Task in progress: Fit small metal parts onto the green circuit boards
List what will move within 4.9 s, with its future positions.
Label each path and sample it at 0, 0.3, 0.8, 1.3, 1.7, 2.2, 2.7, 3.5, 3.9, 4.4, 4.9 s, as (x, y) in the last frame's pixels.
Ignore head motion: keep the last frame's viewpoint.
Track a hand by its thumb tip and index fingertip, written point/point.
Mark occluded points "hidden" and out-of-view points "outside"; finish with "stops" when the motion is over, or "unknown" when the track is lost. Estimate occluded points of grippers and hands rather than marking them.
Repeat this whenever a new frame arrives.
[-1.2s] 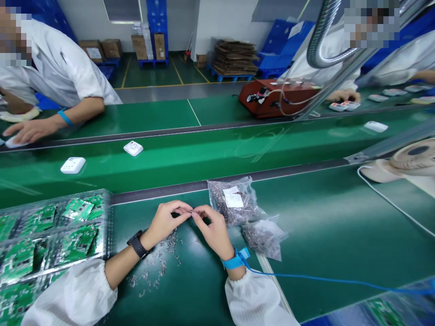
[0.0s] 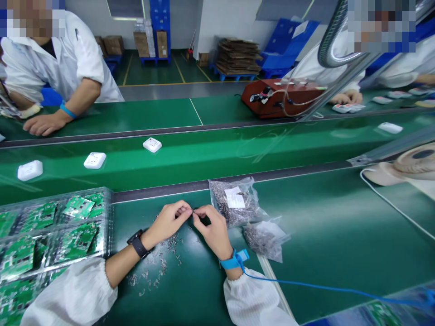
right hand: (196, 214)/(195, 218) (193, 213)/(192, 216) (194, 213)/(194, 218) (197, 216)/(193, 222) (195, 213)/(192, 212) (196, 213)/(193, 216) (194, 212)/(191, 213) (190, 214)/(190, 211) (194, 212)/(193, 212) (194, 211)/(193, 211) (190, 219)/(189, 220)

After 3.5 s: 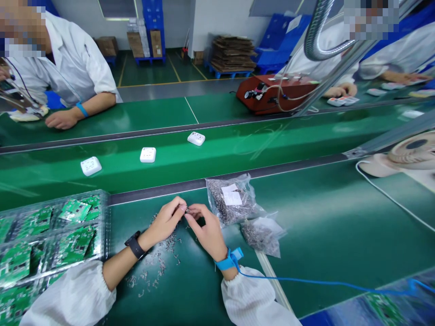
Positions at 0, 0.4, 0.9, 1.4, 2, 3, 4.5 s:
left hand: (186, 205)/(184, 212) (188, 207)/(187, 212) (188, 208)/(187, 212) (182, 210)/(184, 212) (172, 209)/(182, 214) outside/(106, 322) (32, 270)/(17, 256)
right hand: (187, 214)/(187, 210) (191, 212)/(189, 211) (191, 210)/(190, 211) (188, 218)/(186, 220) (193, 233)/(185, 232) (154, 249)/(145, 227) (169, 226)/(172, 220)

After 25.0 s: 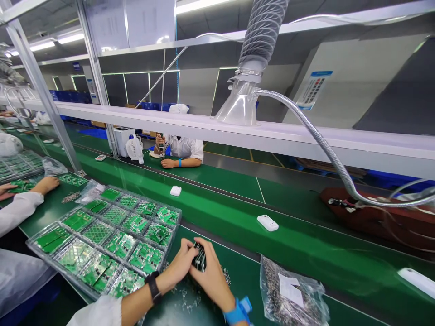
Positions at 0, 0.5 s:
stack of green circuit boards: (199, 257) (187, 229)
left hand: (195, 247)/(195, 246) (184, 229)/(188, 222)
right hand: (193, 261)/(193, 238) (185, 236)/(182, 216)

